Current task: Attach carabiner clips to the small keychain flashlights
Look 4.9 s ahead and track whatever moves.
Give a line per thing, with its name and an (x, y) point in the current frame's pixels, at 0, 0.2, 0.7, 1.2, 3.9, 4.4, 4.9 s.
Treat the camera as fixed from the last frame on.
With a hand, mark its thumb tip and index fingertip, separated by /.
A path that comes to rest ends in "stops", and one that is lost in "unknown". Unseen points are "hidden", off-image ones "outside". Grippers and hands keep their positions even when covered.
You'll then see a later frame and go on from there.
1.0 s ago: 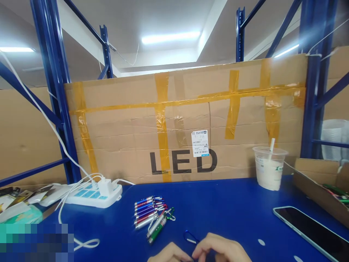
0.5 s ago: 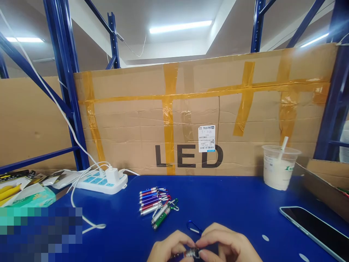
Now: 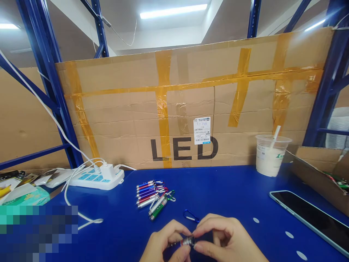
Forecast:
blue keychain flashlight: (181, 242) (181, 241) (181, 242) (182, 242) (179, 242) (185, 261) (185, 261)
right hand: (190, 244)/(191, 239) (189, 245)/(190, 239) (188, 242)/(191, 236) (189, 246)/(191, 236) (188, 245)/(192, 242) outside (187, 260)/outside

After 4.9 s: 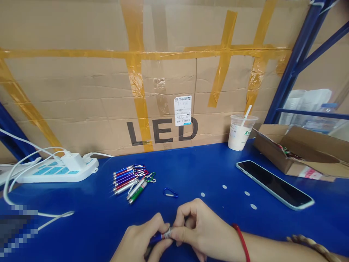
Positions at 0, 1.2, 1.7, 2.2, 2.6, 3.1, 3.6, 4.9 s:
blue keychain flashlight: (161, 236) (159, 219) (162, 231) (161, 235) (161, 238) (161, 240) (160, 238) (157, 232)
small metal flashlight end cap: hidden (171, 215) (172, 222) (173, 229) (173, 235) (174, 239) (173, 234) hidden
left hand: (171, 234)/(167, 242) (168, 214)/(172, 216) (167, 232)/(167, 234) (165, 231)/(162, 238) (170, 238)/(171, 237) (170, 244)/(176, 229) (169, 236)/(173, 225) unknown
right hand: (162, 235)/(178, 239) (167, 222)/(170, 210) unknown

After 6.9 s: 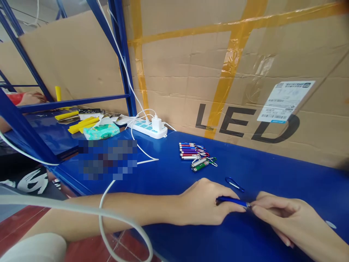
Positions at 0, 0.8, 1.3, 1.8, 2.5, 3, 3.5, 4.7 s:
blue keychain flashlight: (233, 202) (238, 216) (243, 208) (242, 201) (232, 187) (235, 192) (243, 198) (239, 215)
small metal flashlight end cap: (249, 206) hidden hidden hidden (250, 189) (253, 196) (258, 198) (252, 223)
left hand: (245, 210)/(243, 208) (244, 216)/(236, 219) (247, 210)/(247, 207) (243, 201)/(251, 198) (240, 190)/(247, 190) (245, 197)/(248, 197) (249, 199)/(241, 196) (236, 218)/(245, 219)
right hand: (245, 206)/(249, 218) (242, 214)/(256, 246) (247, 206)/(256, 235) (247, 196)/(249, 228) (259, 195)/(250, 190) (256, 202)/(248, 195) (260, 204)/(252, 198) (249, 225)/(254, 235)

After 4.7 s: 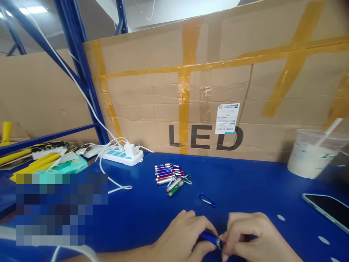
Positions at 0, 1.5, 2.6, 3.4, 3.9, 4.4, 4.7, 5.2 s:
blue keychain flashlight: (210, 239) (209, 232) (205, 232) (206, 235) (200, 220) (191, 202) (192, 199) (189, 196)
small metal flashlight end cap: (221, 245) (219, 233) hidden hidden (216, 229) (216, 229) (217, 224) (219, 215)
left hand: (209, 243)/(217, 240) (206, 231)/(211, 238) (211, 237)/(213, 236) (214, 242)/(212, 245) (211, 221)/(210, 221) (195, 198)/(196, 202) (196, 195)/(195, 203) (194, 192)/(197, 216)
right hand: (220, 247)/(223, 259) (212, 237)/(243, 243) (211, 226)/(233, 230) (205, 216)/(208, 220) (216, 201)/(213, 202) (211, 234)/(206, 225) (214, 228)/(206, 224) (214, 209)/(206, 215)

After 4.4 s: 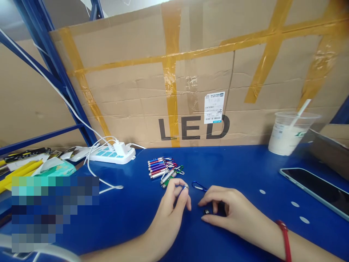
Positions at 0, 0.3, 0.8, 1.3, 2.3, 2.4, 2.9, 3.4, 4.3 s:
blue keychain flashlight: (183, 190) (184, 188) (180, 185) (188, 195) (188, 203) (188, 203) (188, 198) (191, 199) (198, 209)
small metal flashlight end cap: (207, 212) (207, 206) (208, 198) (210, 190) (214, 192) (212, 192) (202, 195) (202, 198) (203, 200)
left hand: (186, 187)/(188, 189) (186, 184)/(186, 191) (184, 180)/(188, 202) (190, 186)/(189, 217) (197, 197)/(193, 213) (198, 197)/(193, 213) (196, 193)/(195, 211) (198, 196)/(197, 214) (203, 210)/(210, 211)
right hand: (203, 216)/(198, 209) (205, 210)/(198, 208) (204, 194)/(197, 200) (208, 182)/(198, 187) (207, 180)/(203, 189) (206, 182)/(202, 188) (201, 188)/(196, 192) (201, 195)/(198, 197) (200, 197)/(201, 202)

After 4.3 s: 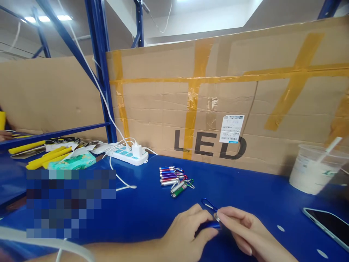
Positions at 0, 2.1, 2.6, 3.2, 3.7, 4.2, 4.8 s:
blue keychain flashlight: (209, 226) (209, 220) (208, 219) (206, 215) (207, 217) (210, 221) (208, 226)
left hand: (214, 229)/(222, 231) (207, 223)/(221, 230) (205, 221)/(215, 230) (205, 215)/(215, 228) (212, 218)/(219, 234) (214, 221)/(216, 236) (213, 228)/(215, 243)

